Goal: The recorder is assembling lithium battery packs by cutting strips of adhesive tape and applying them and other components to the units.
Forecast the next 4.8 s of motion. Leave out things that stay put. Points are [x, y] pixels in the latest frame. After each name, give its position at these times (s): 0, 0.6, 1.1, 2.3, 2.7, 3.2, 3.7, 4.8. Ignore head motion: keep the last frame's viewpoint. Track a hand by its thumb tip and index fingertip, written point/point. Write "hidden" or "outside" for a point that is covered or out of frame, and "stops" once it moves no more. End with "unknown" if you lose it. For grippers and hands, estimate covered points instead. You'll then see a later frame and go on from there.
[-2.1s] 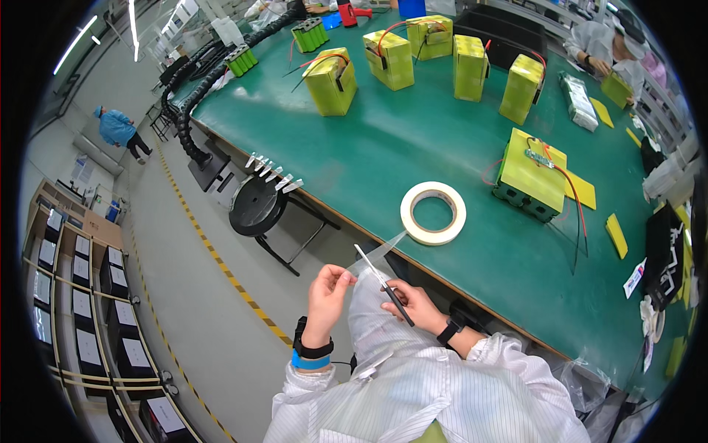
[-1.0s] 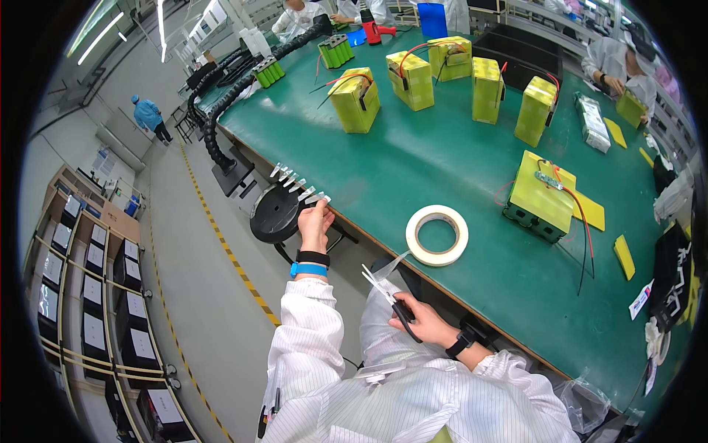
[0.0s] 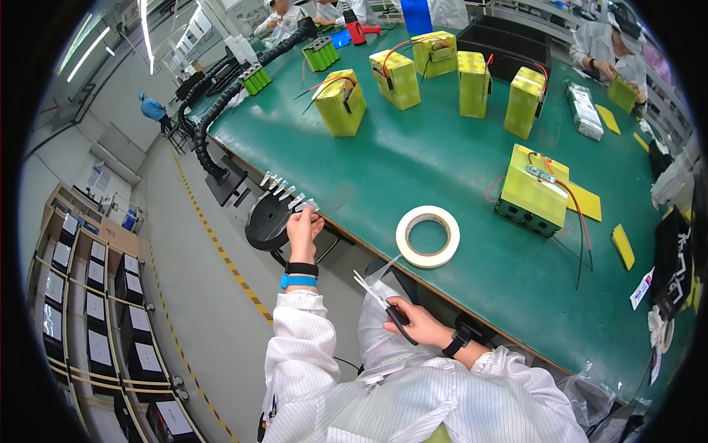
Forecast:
black-handled scissors: [386, 305] [386, 305] [384, 309] [397, 296] stops
short strip of clear tape: hidden hidden hidden [374, 271] [374, 271] [370, 270] [329, 240] [314, 212]
left hand: [308, 205]/[308, 211] [322, 206]/[316, 218] [297, 199]/[293, 222] [364, 277]/[362, 278] [363, 275]/[362, 278] [360, 271]/[359, 277] [319, 244]/[325, 249] [325, 210]/[321, 225]
right hand: [384, 328]/[387, 304] [384, 329]/[388, 305] [383, 331]/[387, 306] [393, 315]/[392, 297] [392, 311]/[391, 290] [394, 311]/[390, 297] [397, 321]/[395, 292] [399, 319]/[397, 289]

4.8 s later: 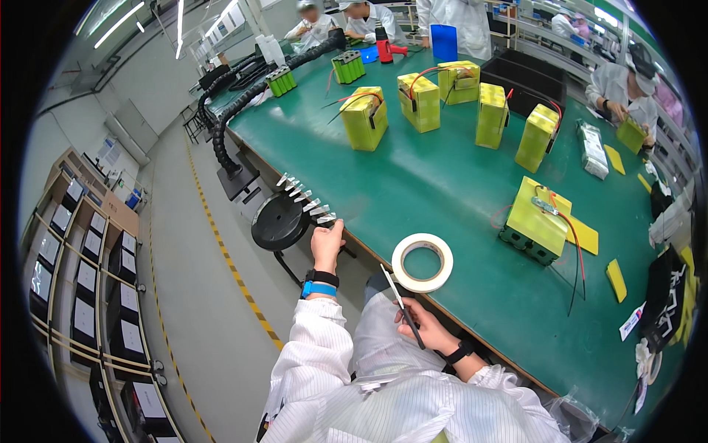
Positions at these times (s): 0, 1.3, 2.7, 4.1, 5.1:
black-handled scissors: [402, 305] [395, 309] [425, 316] [440, 222] [410, 319]
roll of white tape: [423, 262] [414, 276] [443, 263] [448, 245] [446, 249]
left hand: [337, 217]/[331, 232] [394, 295]/[386, 253] [420, 305]/[405, 274] [375, 301]/[371, 302] [367, 289]/[365, 290]
right hand: [397, 330]/[397, 302] [414, 318]/[375, 313] [439, 345]/[399, 315] [433, 240]/[453, 222] [403, 339]/[404, 320]

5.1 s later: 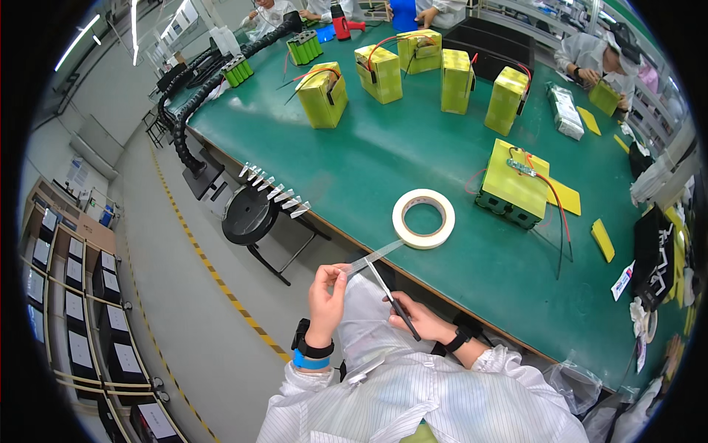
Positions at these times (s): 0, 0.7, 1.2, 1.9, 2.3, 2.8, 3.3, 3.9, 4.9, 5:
black-handled scissors: [392, 298] [380, 287] [390, 276] [387, 288] [386, 289] [385, 292] [395, 309] [407, 321] [396, 212] [400, 210]
short strip of clear tape: [356, 266] [357, 266] [335, 264] [301, 211] [301, 211] [309, 216] stops
left hand: [342, 273]/[341, 274] [342, 273]/[342, 274] [323, 263]/[327, 264] [311, 208]/[305, 218] [313, 207]/[304, 220] [291, 227]/[300, 243] [414, 262]/[417, 241] [385, 250]/[380, 223] [369, 264]/[364, 264] [368, 264]/[363, 264]
right hand: [387, 319]/[386, 300] [376, 307]/[374, 290] [384, 297]/[379, 284] [384, 311]/[380, 293] [383, 312]/[379, 293] [381, 314]/[376, 294] [379, 313]/[381, 291] [397, 334]/[404, 308] [405, 234]/[413, 211] [406, 232]/[415, 210]

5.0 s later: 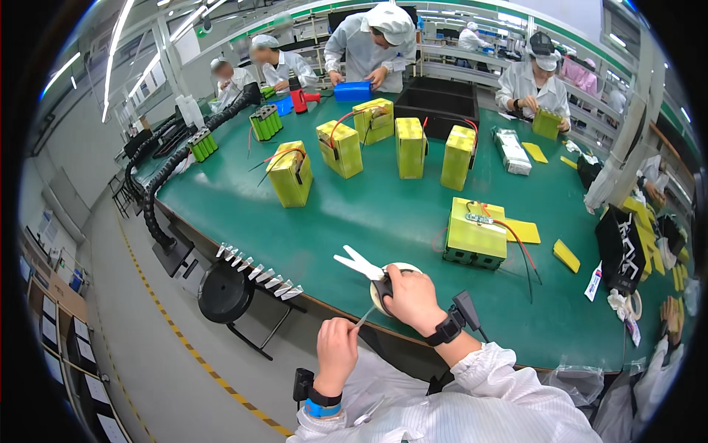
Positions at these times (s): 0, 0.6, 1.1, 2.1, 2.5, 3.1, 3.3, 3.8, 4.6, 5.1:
black-handled scissors: [377, 276] [379, 252] [378, 372] [359, 350] [367, 332] [375, 358] [375, 358] [380, 365] [381, 376] [384, 377]
roll of white tape: [399, 287] [394, 265] [394, 270] [394, 270] [394, 270] [394, 270] [390, 272] stops
short strip of clear tape: hidden hidden [324, 344] [324, 341] [301, 336] [384, 273] [415, 259] [415, 259] [379, 268] [301, 310]
left hand: [356, 329]/[351, 330] [313, 352]/[308, 351] [315, 353]/[309, 354] [313, 349]/[309, 353] [287, 342]/[289, 347] [383, 317]/[376, 284] [389, 303]/[395, 275] [387, 298]/[394, 274] [385, 294]/[371, 281] [293, 322]/[296, 326]
right hand: [385, 295]/[391, 274] [388, 271]/[395, 252] [379, 391]/[375, 375] [360, 367]/[358, 355] [362, 359]/[362, 351] [365, 371]/[368, 348] [368, 372]/[372, 345] [375, 375]/[377, 341] [392, 385]/[379, 366] [394, 392]/[388, 371]

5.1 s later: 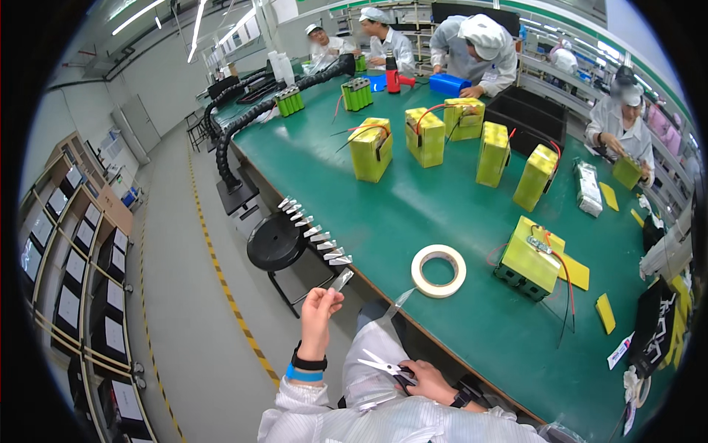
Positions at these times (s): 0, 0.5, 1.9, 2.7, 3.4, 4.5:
black-handled scissors: [395, 370] [393, 374] [394, 373] [390, 379] [485, 381] [624, 397]
roll of white tape: [438, 270] [438, 270] [438, 270] [438, 270] [438, 270] [539, 269]
short strip of clear tape: [342, 280] [351, 268] [348, 271] [340, 268] hidden hidden
left hand: [331, 290]/[332, 294] [345, 266]/[338, 274] [342, 262]/[332, 281] [342, 269]/[311, 289] [394, 297]/[401, 275] [513, 286]/[515, 276]
right hand: [397, 387]/[401, 366] [398, 390]/[399, 368] [403, 388]/[399, 367] [397, 392]/[397, 370] [459, 402]/[469, 372] [605, 406]/[617, 395]

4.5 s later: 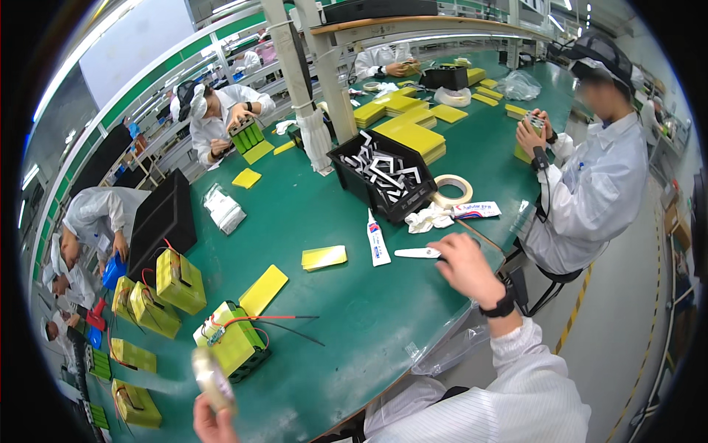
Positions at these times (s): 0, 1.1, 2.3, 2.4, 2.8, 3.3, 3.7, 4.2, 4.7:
roll of white tape: [212, 380] [337, 192] [322, 218] stops
yellow battery pack with exposed circuit board: [233, 341] [233, 341] [242, 336] [242, 336] [239, 343] [266, 378] [258, 383] [255, 374] [265, 385]
left hand: [224, 406]/[219, 395] [203, 360]/[196, 351] [214, 342]/[213, 332] [215, 343]/[215, 333] [212, 351]/[214, 337] [240, 385]/[227, 367] [227, 395]/[206, 378] [300, 387]/[301, 382] [281, 373]/[282, 371]
right hand: [441, 264]/[433, 249] [344, 190]/[351, 185] [253, 314]/[253, 294] [252, 314]/[252, 295] [246, 324]/[247, 304] [281, 366]/[276, 337] [318, 382]/[301, 371] [307, 358]/[301, 349] [329, 400]/[313, 396]

